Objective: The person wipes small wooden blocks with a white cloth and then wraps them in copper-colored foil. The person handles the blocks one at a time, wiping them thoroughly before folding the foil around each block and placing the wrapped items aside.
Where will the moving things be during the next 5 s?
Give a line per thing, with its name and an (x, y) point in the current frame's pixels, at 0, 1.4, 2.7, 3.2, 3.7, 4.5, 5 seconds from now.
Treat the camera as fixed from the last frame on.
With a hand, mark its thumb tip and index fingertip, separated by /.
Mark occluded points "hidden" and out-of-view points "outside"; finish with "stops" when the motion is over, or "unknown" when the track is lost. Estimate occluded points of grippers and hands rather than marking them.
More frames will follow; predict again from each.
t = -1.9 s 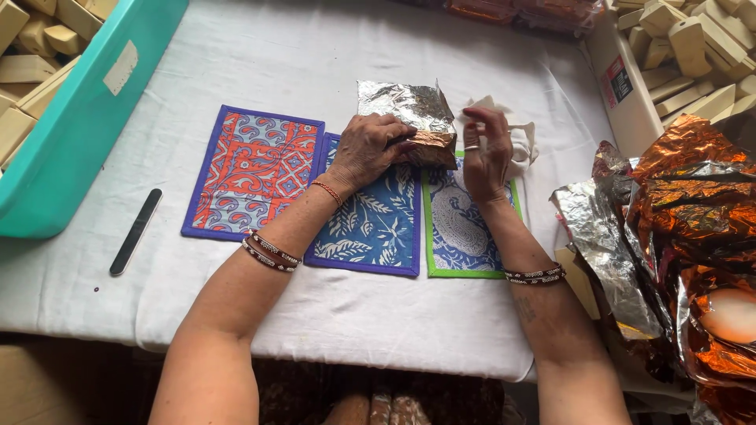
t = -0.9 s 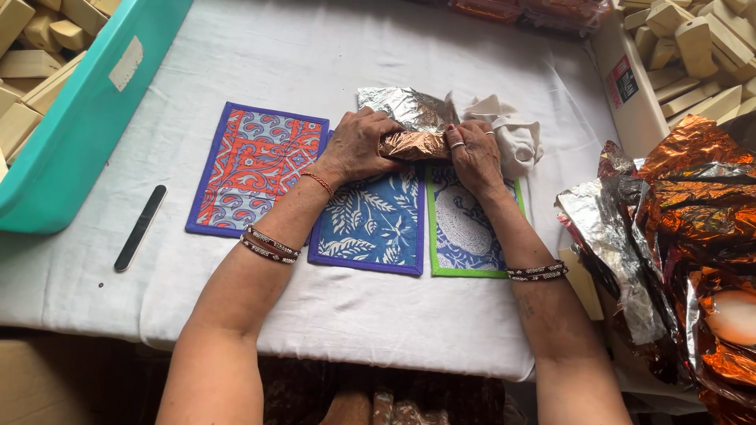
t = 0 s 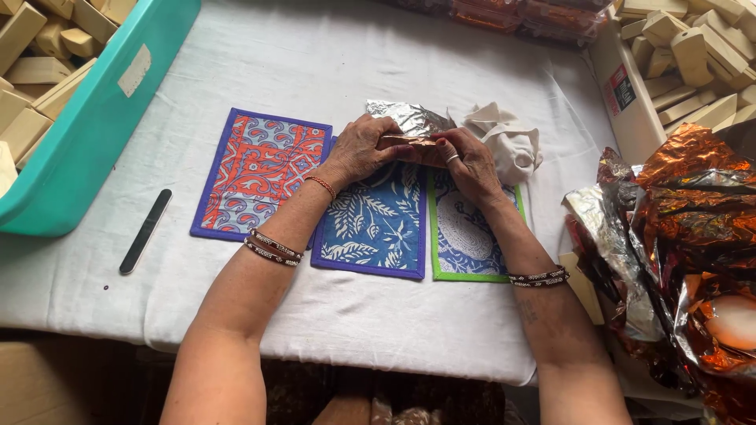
copper foil wrapped bundle: (412, 135) (417, 141) (417, 147) (426, 151) (421, 145) (423, 148) (436, 145)
white cloth: (506, 141) (506, 141) (506, 141) (506, 141) (506, 141) (506, 141) (578, 136)
left hand: (409, 152)/(396, 138) (410, 161)/(407, 127) (405, 164)/(409, 138) (410, 147)/(406, 141) (410, 155)/(413, 131) (406, 140)/(410, 122) (405, 137)/(407, 126)
right hand: (440, 143)/(436, 138) (439, 151)/(438, 135) (438, 158)/(441, 139) (445, 142)/(443, 142) (459, 130)/(450, 136) (452, 134)/(450, 137) (524, 129)/(549, 122)

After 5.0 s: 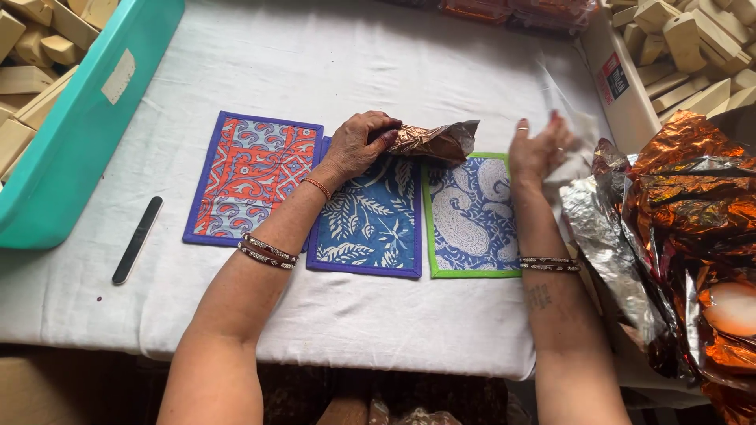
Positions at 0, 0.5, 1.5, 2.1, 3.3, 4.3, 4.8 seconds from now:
copper foil wrapped bundle: (428, 142) (423, 144) (421, 135) (415, 138) (423, 144) (573, 97) (575, 104)
white cloth: (569, 128) (570, 175) (570, 175) (570, 175) (570, 175) (570, 175) hidden
left hand: (396, 135)/(397, 123) (401, 151)/(398, 125) (390, 131)/(392, 116) (400, 135)/(392, 113) (396, 128)/(389, 127) (395, 147)/(391, 118) (394, 151)/(391, 123)
right hand: (516, 122)/(540, 114) (484, 118)/(507, 82) (447, 145)/(448, 132) (441, 149)/(437, 130) (431, 171)/(433, 128) (563, 119)/(599, 116) (563, 122)/(611, 119)

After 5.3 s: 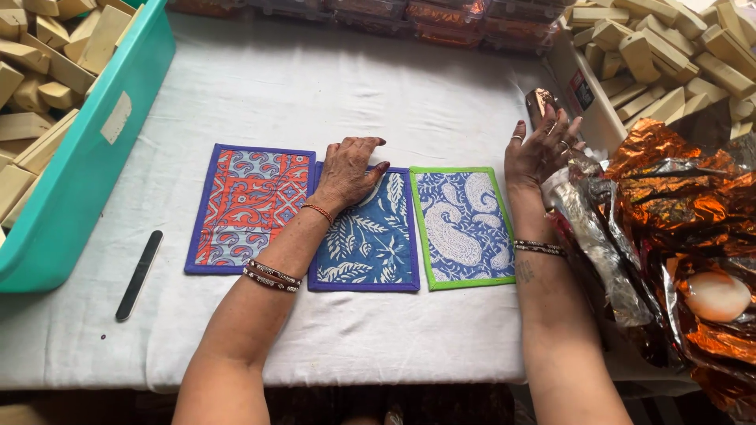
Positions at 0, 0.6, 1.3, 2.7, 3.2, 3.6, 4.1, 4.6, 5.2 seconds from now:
white cloth: hidden hidden (442, 167) (458, 161) (457, 158) (456, 154) stops
left hand: (387, 166)/(382, 143) (385, 165)/(380, 145) (385, 162)/(378, 141) (37, 59)/(15, 33) (50, 81)/outside (44, 79)/outside (53, 85)/(9, 44) (25, 94)/outside (11, 89)/outside
right hand: (521, 125)/(552, 105) (517, 174)/(531, 137) (446, 160)/(426, 143) (410, 182)/(415, 161) stops

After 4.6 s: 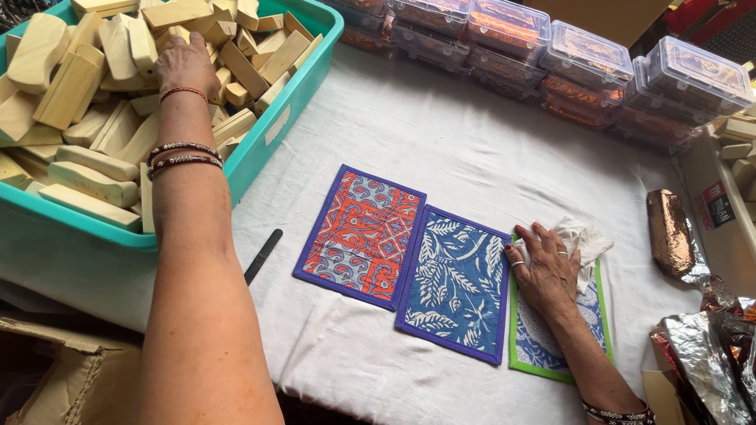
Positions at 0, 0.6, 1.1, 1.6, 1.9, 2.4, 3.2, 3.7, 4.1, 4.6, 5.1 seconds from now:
white cloth: (582, 241) (582, 241) (590, 237) (596, 244) (598, 248) (618, 241) (533, 236) (560, 230) (555, 228) (524, 235) (581, 220)
small grooved wooden block: hidden hidden (214, 86) (384, 163) (521, 224) (580, 248) (556, 266) (567, 265) (576, 267) stops
small grooved wooden block: hidden hidden (214, 94) (375, 168) (497, 225) (556, 246) (528, 225) stops
left hand: (211, 86)/(188, 39) (204, 80)/(177, 41) (205, 114)/(182, 80) unknown
right hand: (508, 250)/(519, 230) (509, 250)/(519, 231) (511, 249)/(523, 229) (521, 256)/(527, 235) (527, 251)/(537, 230) (586, 245)/(596, 236) (539, 245)/(542, 233) (580, 238)/(589, 230) (570, 237)/(571, 237) (549, 250)/(555, 236) (587, 235)/(587, 238)

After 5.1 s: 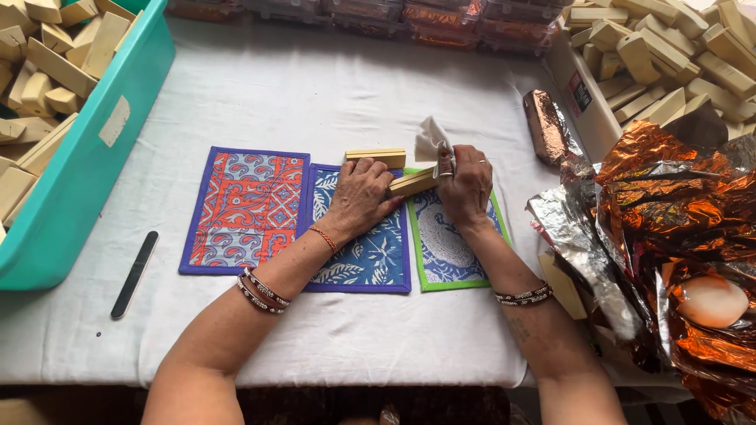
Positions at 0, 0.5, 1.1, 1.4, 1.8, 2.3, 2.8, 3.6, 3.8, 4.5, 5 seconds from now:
white cloth: (433, 142) (423, 150) (435, 144) (434, 144) (418, 142) (410, 147) (378, 164) (376, 176) (403, 156) (389, 158) (428, 143)
small grooved wooden block: (412, 183) (409, 184) (337, 131) stops
small grooved wooden block: (376, 158) (376, 158) (376, 158) (375, 156) (408, 176) (401, 178) (402, 182) stops
left hand: (401, 202)/(388, 179) (402, 199)/(389, 179) (337, 144)/(322, 129) (363, 165)/(345, 147) (396, 193)/(398, 174) (400, 197)/(392, 173) (390, 191)/(389, 185) (399, 189)/(389, 181) (399, 186)/(391, 176) (392, 198)/(390, 181) (399, 200)/(391, 179)
right hand: (439, 154)/(445, 158) (431, 160)/(437, 162) (446, 152)/(451, 156) (445, 153)/(451, 157) (433, 158)/(436, 150) (421, 160)/(423, 151) (392, 187)/(392, 166) (400, 181)/(403, 172) (414, 168)/(422, 170) (399, 182)/(404, 172) (430, 159)/(437, 155)

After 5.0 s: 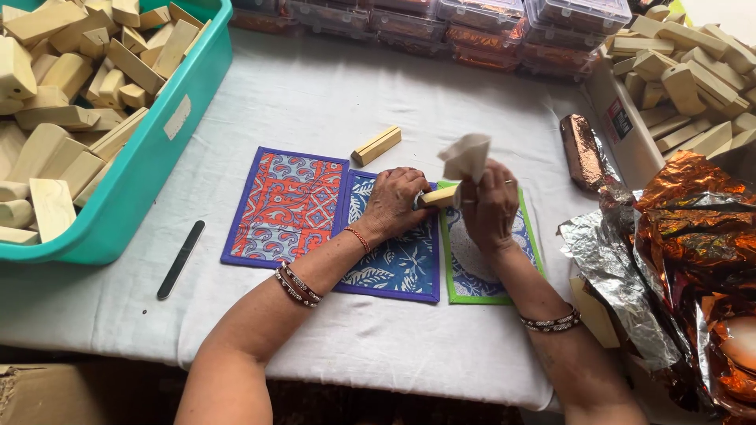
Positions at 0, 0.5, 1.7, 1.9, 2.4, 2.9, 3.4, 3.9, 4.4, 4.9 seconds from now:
white cloth: (467, 157) (471, 158) (452, 161) (453, 160) (453, 160) (444, 162) (412, 187) (452, 159) (430, 174) (451, 165)
left hand: (432, 211)/(425, 190) (433, 214)/(422, 195) (430, 177)/(399, 167) (445, 175)/(444, 161) (433, 208)/(424, 187) (430, 209)/(420, 193) (422, 197)/(418, 190) (434, 212)/(426, 190) (427, 202)/(423, 197) (431, 207)/(432, 186)
right hand: (468, 173)/(475, 170) (471, 173)/(479, 182) (460, 180)/(466, 179) (459, 179)/(468, 182) (459, 177)/(467, 178) (454, 182)/(459, 181) (430, 203)/(430, 175) (463, 177)/(466, 174) (443, 193)/(444, 179) (464, 182)/(467, 174)

